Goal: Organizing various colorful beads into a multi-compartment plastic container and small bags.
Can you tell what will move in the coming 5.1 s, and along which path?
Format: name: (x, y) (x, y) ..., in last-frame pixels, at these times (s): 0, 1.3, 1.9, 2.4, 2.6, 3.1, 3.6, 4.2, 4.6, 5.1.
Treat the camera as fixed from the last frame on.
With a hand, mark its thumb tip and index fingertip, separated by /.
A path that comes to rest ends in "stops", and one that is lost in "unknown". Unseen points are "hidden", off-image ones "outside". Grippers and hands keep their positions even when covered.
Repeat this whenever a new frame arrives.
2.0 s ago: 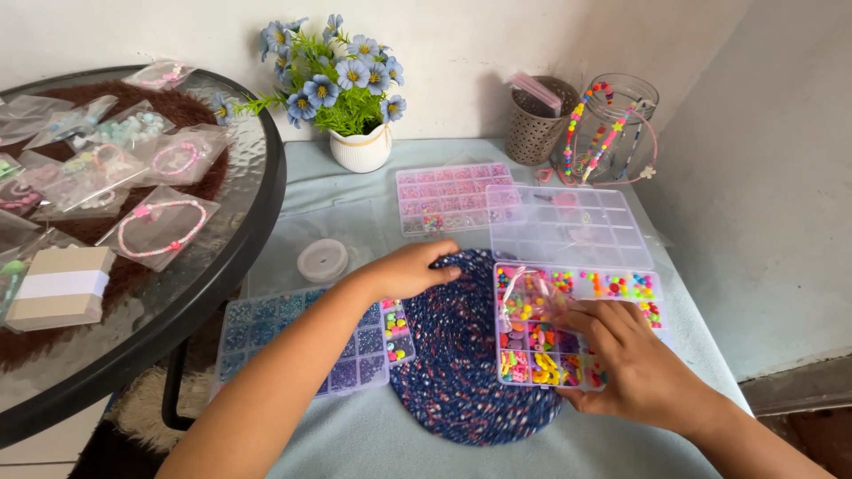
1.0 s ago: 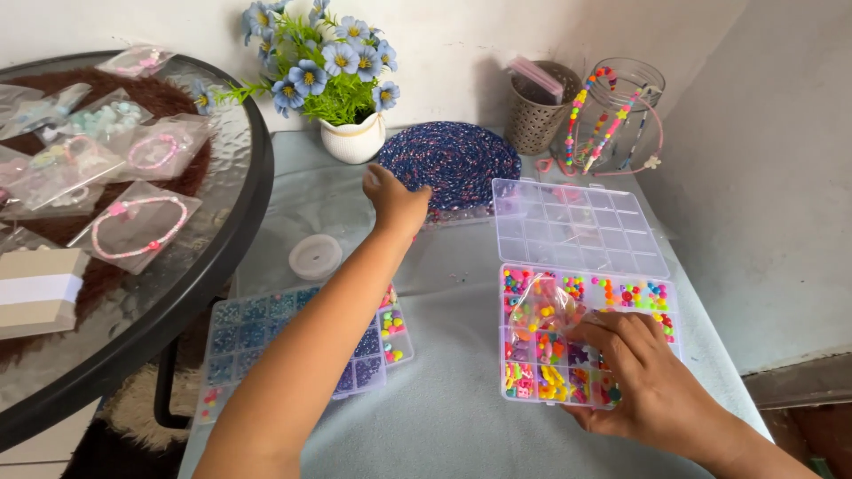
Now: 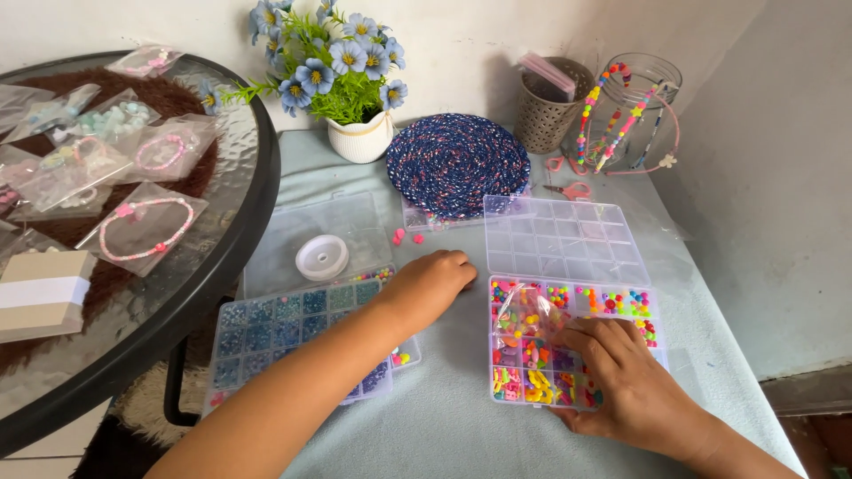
clear lilac compartment box with hinged lid: (570, 286) (503, 292) (503, 288) (503, 288) (503, 288) (503, 288) (503, 288) (503, 288) (503, 288) (518, 290)
small clear plastic bag: (530, 318) (465, 345) (584, 232) (572, 236) (548, 247) (523, 249) (525, 257) (439, 172) (423, 198) hidden
bunch of colorful beads: (562, 343) (509, 345) (519, 347) stops
left hand: (439, 290)/(452, 294) (481, 282)/(482, 288) (507, 302)/(495, 311) (492, 300)/(491, 314) (552, 303)/(525, 273) (489, 229)/(497, 223) (500, 250)/(495, 239) (393, 192)/(386, 194) (393, 213)/(332, 207) (455, 259)/(411, 248)
right hand: (550, 409)/(557, 333) (499, 440)/(489, 353) (635, 273)/(635, 263) (625, 278)/(623, 265) (599, 298)/(599, 273) (560, 325)/(547, 283) (554, 332)/(537, 299) (588, 288)/(581, 270) (570, 275)/(577, 247) (590, 241)/(569, 259)

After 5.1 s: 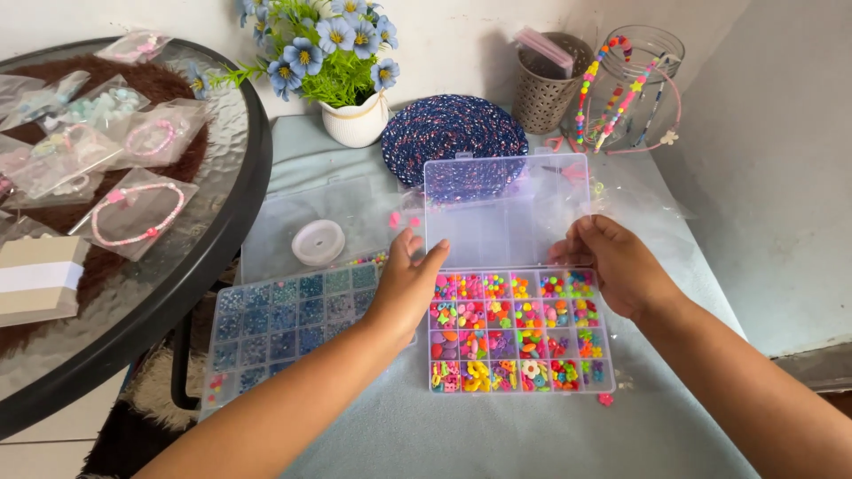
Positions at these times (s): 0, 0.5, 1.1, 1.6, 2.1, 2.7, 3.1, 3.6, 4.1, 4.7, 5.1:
clear lilac compartment box with hinged lid: (513, 273) (485, 233) (467, 162) (480, 172) (512, 209) (532, 230) (554, 261) (559, 304) (561, 335) (548, 192) (473, 115)
bunch of colorful beads: (516, 333) (499, 285) (480, 216) (490, 223) (506, 258) (492, 301) stops
left hand: (447, 242)/(405, 233) (414, 205)/(435, 222) (394, 145)/(417, 161) (405, 151)/(430, 169) (431, 195)/(443, 209) (439, 233)/(445, 254) (441, 270)/(447, 279) (443, 330)/(481, 304) (467, 363)/(506, 344) (435, 227)/(464, 241) (387, 85)/(409, 95)
right hand: (585, 222)/(564, 241) (589, 231)/(588, 218) (558, 294)/(544, 282) (587, 267)/(589, 250) (598, 265)/(602, 246) (597, 268)/(590, 259) (595, 269)/(583, 268) (586, 270)/(567, 263) (591, 267)/(575, 249) (592, 269)/(581, 242) (590, 269)/(587, 222)

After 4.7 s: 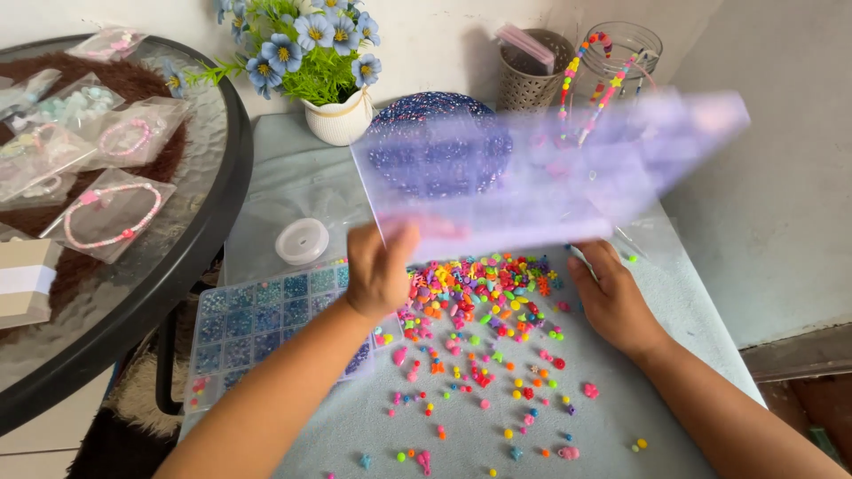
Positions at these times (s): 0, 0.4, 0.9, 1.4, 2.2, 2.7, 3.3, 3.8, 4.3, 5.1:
clear lilac compartment box with hinged lid: (526, 186) (453, 112) (462, 150) (461, 157) (441, 150) (467, 135) (472, 143) stops
left hand: (416, 223)/(446, 237) (367, 82)/(390, 92) (397, 117)/(400, 109) (407, 127)/(370, 95) (384, 110)/(384, 100) (412, 96)/(402, 65) (470, 251)/(483, 214) outside (488, 438)/(527, 408) outside
right hand: (575, 263)/(564, 236) (572, 263)/(569, 216) (573, 263)/(562, 220) (573, 263)/(557, 227) (571, 262)/(558, 227) (573, 263)/(559, 228) (551, 309)/(529, 298) outside (528, 421)/(491, 382) outside

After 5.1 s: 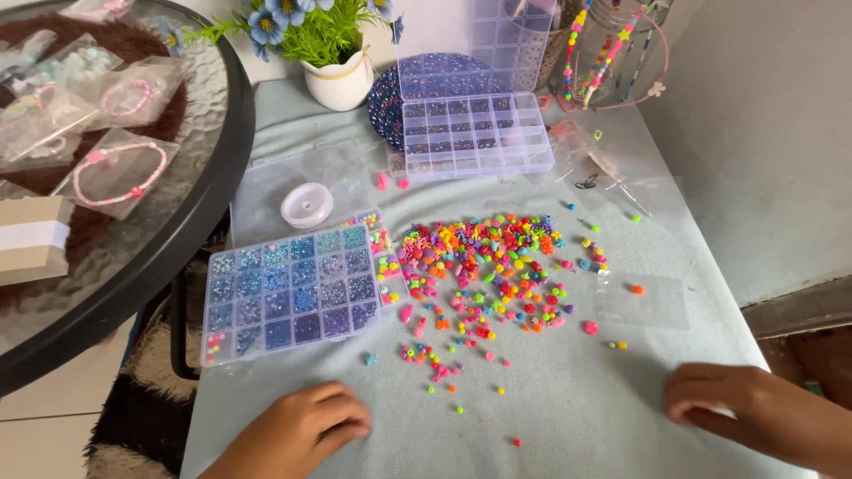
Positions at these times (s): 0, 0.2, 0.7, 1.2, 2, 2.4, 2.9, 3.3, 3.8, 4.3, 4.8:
bunch of colorful beads: (479, 270) (479, 270) (479, 270) (480, 262) (481, 266) (481, 266) (481, 266) (480, 261) (476, 262) (463, 262) (463, 262)
left hand: (365, 431)/(368, 430) (442, 384)/(440, 385) (461, 336)/(471, 325) (475, 460)/(516, 445) (539, 382)/(549, 376) (401, 398)/(366, 372) (418, 356)/(441, 341) (448, 326)/(479, 319) (524, 381)/(525, 331) (521, 374)/(519, 353) (515, 385)/(527, 375)
right hand: (678, 420)/(679, 427) (601, 351)/(595, 356) (557, 443)/(516, 436) (501, 360)/(463, 328) (617, 282)/(611, 280) (640, 232)/(629, 212) (594, 252)/(573, 231) (574, 230)/(571, 201) (593, 237)/(574, 237) (593, 253)/(564, 246) (589, 246)/(570, 259)

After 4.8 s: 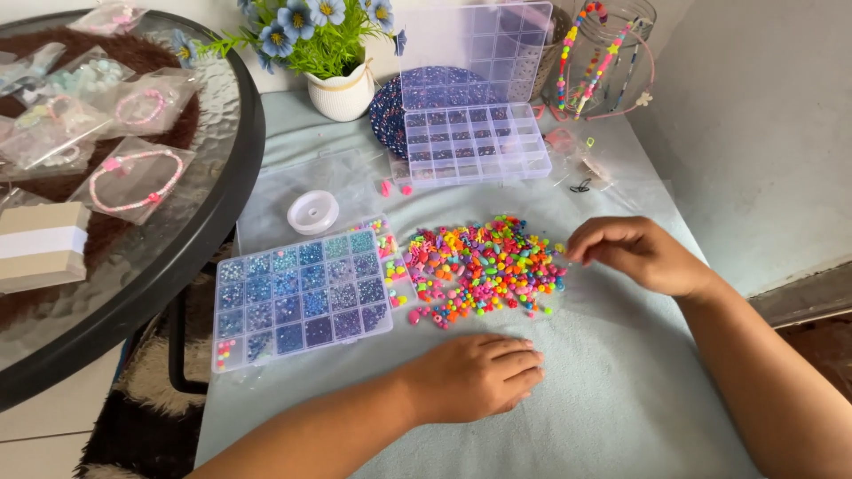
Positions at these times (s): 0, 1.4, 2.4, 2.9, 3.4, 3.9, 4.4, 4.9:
clear lilac compartment box with hinged lid: (471, 108) (471, 108) (471, 108) (471, 108) (471, 108) (471, 108) (497, 42) (489, 68)
compartment box of blue beads: (302, 298) (302, 298) (302, 298) (307, 293) (387, 236) (578, 236) (482, 159) (461, 115)
left hand: (525, 383)/(537, 373) (526, 389)/(543, 373) (529, 399)/(539, 395) (528, 399)/(544, 402) (525, 391)/(529, 369) (438, 183)/(456, 177) (442, 105)/(470, 101) (436, 140)/(455, 134)
right hand: (591, 247)/(573, 260) (555, 293)/(528, 282) (391, 340)/(368, 291) (366, 313)/(339, 297) (471, 274)/(443, 239) (662, 284)/(637, 250) (525, 190)/(508, 168) (513, 149)/(503, 140)

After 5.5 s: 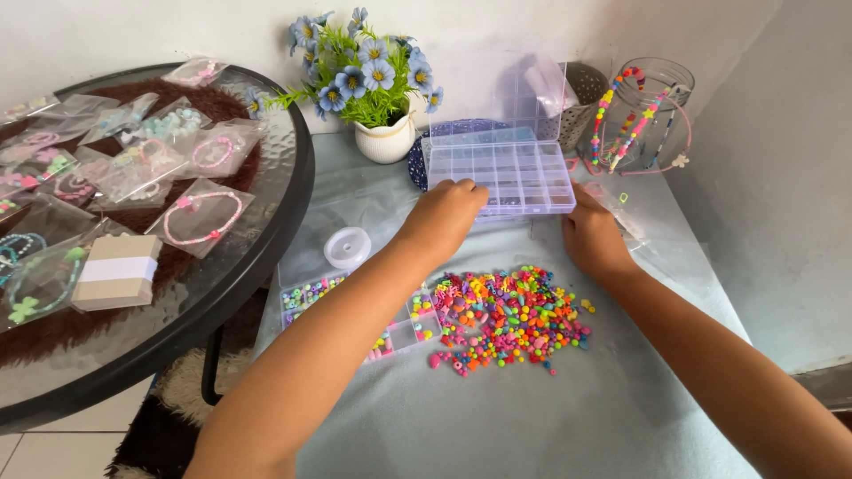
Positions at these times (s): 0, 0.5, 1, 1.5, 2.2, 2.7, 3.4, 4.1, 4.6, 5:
clear lilac compartment box with hinged lid: (497, 144) (475, 135) stops
white spool of clear string: (347, 247) (347, 247) (347, 247) (347, 247) (353, 246) (375, 239) (410, 169) (440, 192) (521, 250) (505, 228)
left hand: (457, 214)/(471, 215) (446, 206)/(463, 179) (294, 311)/(274, 280) (291, 298)/(277, 280) (353, 247)/(337, 238) (365, 226)/(358, 201) (390, 155)/(392, 139) (425, 179)/(425, 157) (515, 229)/(536, 204) (496, 216)/(508, 195)
right hand: (558, 210)/(551, 193) (519, 286)/(505, 272) (423, 242)/(408, 236) (422, 242)/(423, 236) (432, 243)/(431, 238) (461, 232)/(451, 225) (535, 261)/(525, 257) (528, 258)/(516, 233) (553, 234)/(521, 248) (562, 228)/(550, 235)

